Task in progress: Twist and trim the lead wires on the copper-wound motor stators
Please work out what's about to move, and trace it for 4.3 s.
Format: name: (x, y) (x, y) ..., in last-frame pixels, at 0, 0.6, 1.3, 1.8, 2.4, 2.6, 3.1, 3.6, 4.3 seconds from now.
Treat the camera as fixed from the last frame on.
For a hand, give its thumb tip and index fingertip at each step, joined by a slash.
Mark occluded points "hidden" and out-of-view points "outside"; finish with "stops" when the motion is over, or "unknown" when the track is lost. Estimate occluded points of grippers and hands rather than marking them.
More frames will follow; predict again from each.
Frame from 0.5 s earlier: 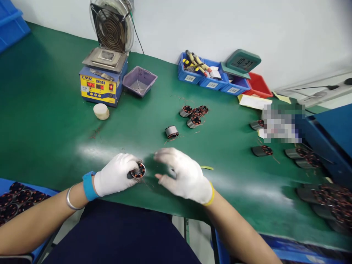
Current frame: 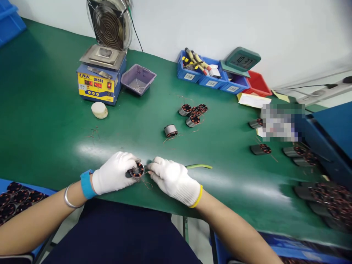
copper-wound motor stator: (136, 171) (138, 174) (139, 180) (137, 178) (136, 170) (135, 171) (131, 171) (122, 167) (120, 173)
left hand: (139, 176)/(135, 172) (139, 176)/(139, 157) (135, 170)/(141, 179) (140, 191)/(144, 175) (143, 177)/(137, 165) (141, 177)/(135, 165) (127, 166)/(124, 170) (112, 166)/(104, 154) (122, 175)/(124, 152)
right hand: (151, 172)/(148, 168) (150, 177)/(149, 183) (155, 185)/(154, 191) (150, 182)/(149, 184) (149, 174)/(143, 164) (163, 169)/(159, 165) (130, 182)/(132, 158) (131, 191)/(129, 158) (133, 174)/(136, 177)

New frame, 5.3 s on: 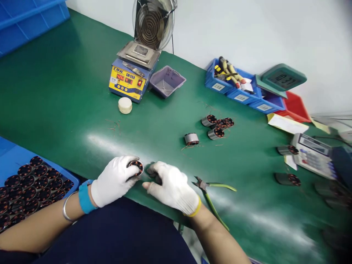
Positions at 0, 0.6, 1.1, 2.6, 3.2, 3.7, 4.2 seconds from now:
copper-wound motor stator: (135, 169) (136, 170) (138, 172) (140, 171) (135, 171) (147, 176) (153, 178)
left hand: (137, 174)/(138, 172) (138, 173)/(144, 161) (139, 176)/(143, 173) (143, 168)/(142, 171) (133, 178)/(139, 166) (152, 182)/(154, 169) unknown
right hand: (147, 179)/(150, 177) (148, 174)/(149, 179) (154, 173)/(154, 180) (149, 172)/(153, 177) (144, 179)/(142, 165) (157, 180)/(161, 189) (163, 184)/(169, 194)

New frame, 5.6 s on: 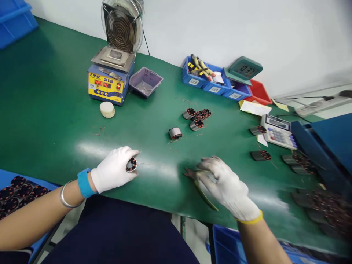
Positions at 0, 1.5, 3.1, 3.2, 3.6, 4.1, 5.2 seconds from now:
copper-wound motor stator: (131, 164) (137, 158) (128, 163) (127, 162) (129, 166) (129, 169) (136, 156)
green-handled cutting pliers: (200, 183) (166, 185) (174, 181) (174, 181) (174, 181) (174, 181) (181, 170)
left hand: (135, 172)/(138, 156) (144, 158)/(144, 162) (132, 166)/(126, 161) (132, 167)/(126, 160) (132, 171)/(130, 164) (131, 173)/(129, 167) (144, 161)/(140, 157)
right hand: (196, 177)/(195, 166) (159, 194)/(153, 183) (150, 169)/(144, 178) (155, 171)/(151, 173) (148, 159)/(148, 164) unknown

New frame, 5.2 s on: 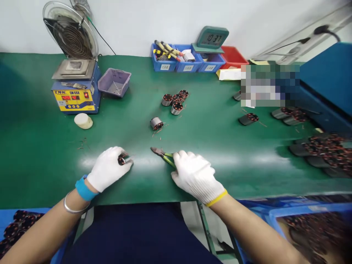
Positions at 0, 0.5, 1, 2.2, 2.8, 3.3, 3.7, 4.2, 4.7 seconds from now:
copper-wound motor stator: (123, 159) (123, 155) (124, 155) (182, 146) (236, 117) stops
copper-wound motor stator: (157, 124) (157, 124) (157, 124) (157, 124) (145, 130) (127, 161) (130, 165) (129, 170) (130, 170)
green-handled cutting pliers: (170, 159) (154, 177) (149, 169) (156, 164) (156, 164) (158, 168) (164, 159) stops
left hand: (130, 161)/(125, 159) (129, 157)/(125, 156) (129, 157)/(125, 156) (105, 144)/(105, 141) (121, 154)/(113, 141) (127, 167)/(125, 144) (124, 164)/(125, 167) (116, 169)/(108, 139) (131, 173)/(133, 154)
right hand: (177, 166)/(177, 157) (156, 186)/(144, 172) (145, 179)/(140, 168) (188, 148)/(190, 146) (149, 128)/(146, 125) (164, 164)/(161, 153) (124, 177)/(127, 160) (130, 172)/(130, 164) (141, 174)/(141, 166)

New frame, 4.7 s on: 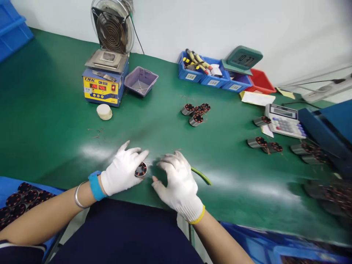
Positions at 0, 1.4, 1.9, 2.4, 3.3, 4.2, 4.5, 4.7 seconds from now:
copper-wound motor stator: (141, 169) (141, 174) (141, 173) (142, 175) (136, 173) (143, 175) (143, 180) (143, 175)
left hand: (142, 172)/(149, 154) (145, 181)/(144, 173) (146, 180)/(143, 172) (142, 174)/(143, 173) (138, 184)/(141, 160) (144, 173)/(146, 181) (145, 185)/(145, 179) (146, 184)/(145, 165)
right hand: (155, 176)/(155, 168) (160, 176)/(156, 172) (153, 178)/(152, 174) (151, 170)/(154, 178) (149, 184)/(145, 168) (151, 181)/(157, 186) (153, 184)/(157, 192) (153, 179)/(157, 186)

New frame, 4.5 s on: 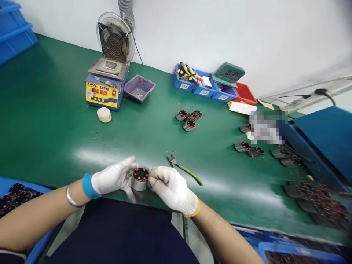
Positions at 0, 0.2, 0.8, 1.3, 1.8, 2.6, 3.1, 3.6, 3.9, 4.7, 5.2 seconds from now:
copper-wound motor stator: (140, 178) (141, 173) (139, 179) (143, 173) (135, 163) (137, 170) stops
left hand: (143, 183)/(142, 178) (144, 182)/(143, 165) (137, 182)/(144, 165) (146, 177)/(145, 170) (141, 169)/(129, 142) (138, 160)/(140, 162) (142, 174)/(136, 147) (138, 174)/(138, 150) (139, 173)/(137, 149) (141, 177)/(139, 149) (137, 171)/(139, 158)
right hand: (150, 182)/(154, 189) (150, 177)/(153, 184) (149, 177)/(152, 183) (154, 180)/(156, 184) (156, 167)/(153, 158) (143, 167)/(143, 152) (146, 158)/(143, 150) (154, 172)/(150, 168) (141, 165)/(142, 161) (149, 176)/(144, 166) (145, 173)/(143, 174)

